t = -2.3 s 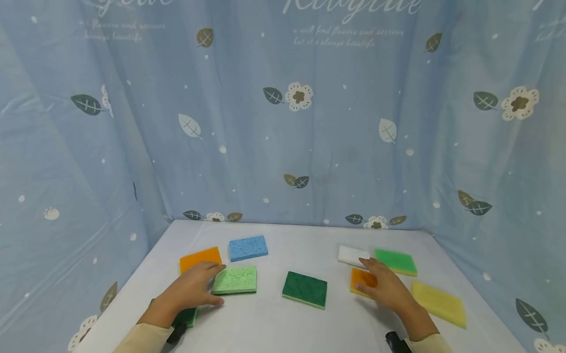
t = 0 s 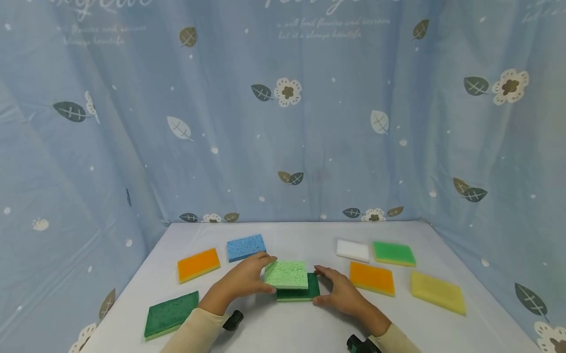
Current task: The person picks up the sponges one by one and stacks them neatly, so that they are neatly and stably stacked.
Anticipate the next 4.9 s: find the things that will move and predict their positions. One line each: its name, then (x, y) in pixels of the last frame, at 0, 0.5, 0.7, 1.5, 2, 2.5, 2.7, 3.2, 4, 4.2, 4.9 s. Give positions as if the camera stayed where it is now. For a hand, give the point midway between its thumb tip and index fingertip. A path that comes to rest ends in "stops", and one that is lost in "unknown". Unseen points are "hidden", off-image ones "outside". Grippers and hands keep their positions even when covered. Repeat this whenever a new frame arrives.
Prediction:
light green cellulose sponge: (286, 275) (293, 277) (294, 279) (294, 279) (294, 279) (293, 279) (295, 287) stops
left hand: (274, 277) (282, 281) (285, 282) (286, 286) (283, 286) (283, 287) (277, 284) (245, 253) (234, 252) stops

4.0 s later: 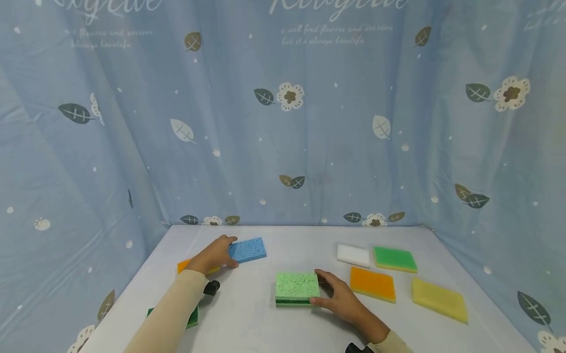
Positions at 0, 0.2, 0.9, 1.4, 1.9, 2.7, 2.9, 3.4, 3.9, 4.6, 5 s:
blue cellulose sponge: (247, 250) (248, 250) (247, 250) (260, 255) (274, 260) (290, 272) (293, 275) (296, 279) stops
left hand: (234, 255) (234, 255) (235, 255) (248, 261) (262, 266) (279, 278) (281, 280) (285, 283) (285, 285) (285, 286) (279, 284)

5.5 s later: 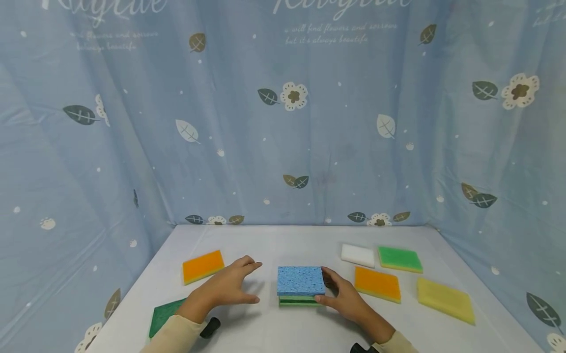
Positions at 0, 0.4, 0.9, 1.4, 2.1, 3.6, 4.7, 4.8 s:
dark green scouring sponge: (166, 315) (166, 315) (166, 315) (179, 311) (186, 311) (238, 279) (273, 268) (277, 269)
left hand: (259, 285) (236, 290) (207, 296) (182, 311) (181, 317) (234, 283) (268, 272) (271, 273)

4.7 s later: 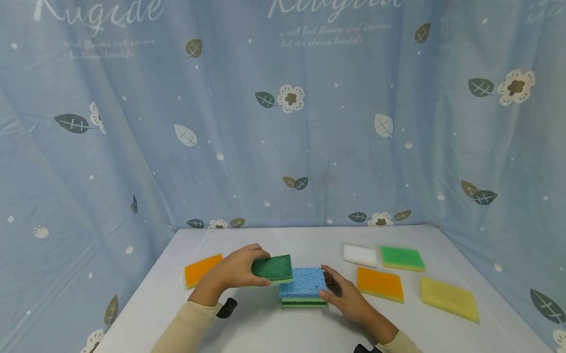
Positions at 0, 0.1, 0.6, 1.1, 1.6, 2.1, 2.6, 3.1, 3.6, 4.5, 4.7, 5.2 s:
dark green scouring sponge: (270, 270) (273, 270) (287, 271) (298, 274) (305, 275) stops
left hand: (269, 274) (271, 275) (286, 275) (297, 278) (303, 280) (304, 282) (304, 283) (304, 283) (294, 283) (258, 275) (246, 271) (217, 267)

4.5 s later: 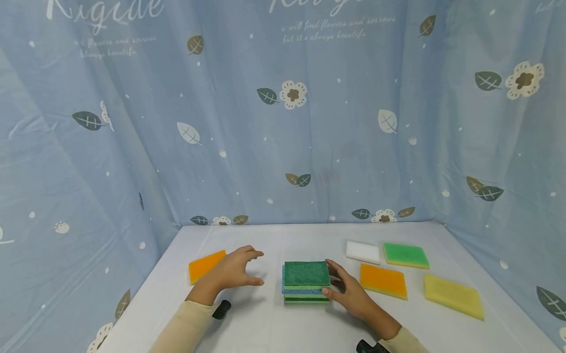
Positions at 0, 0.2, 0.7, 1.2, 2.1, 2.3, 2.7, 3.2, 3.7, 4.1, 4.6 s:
orange and yellow sponge: (207, 265) (207, 265) (207, 265) (210, 266) (209, 267) (210, 266) (218, 263) (236, 257) (254, 255) (264, 256) (274, 261)
left hand: (261, 272) (249, 268) (220, 263) (206, 268) (201, 272) (203, 271) (210, 268) (228, 261) (246, 261) (255, 261) (265, 264)

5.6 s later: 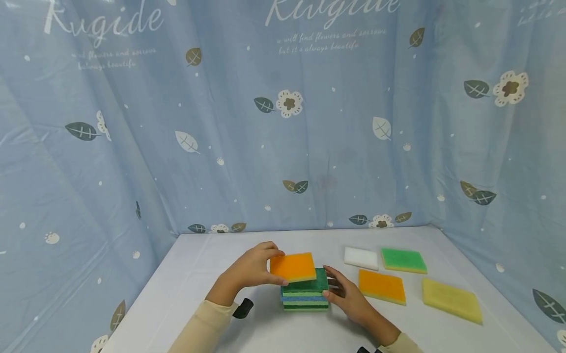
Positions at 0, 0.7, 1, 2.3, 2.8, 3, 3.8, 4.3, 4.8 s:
orange and yellow sponge: (292, 268) (303, 271) (306, 273) stops
left hand: (285, 273) (296, 276) (299, 277) (298, 282) (298, 281) (295, 276) (286, 280) stops
right hand: (323, 280) (322, 280) (323, 281) (322, 280) (323, 281) (323, 281) (336, 282) (365, 281) (382, 284)

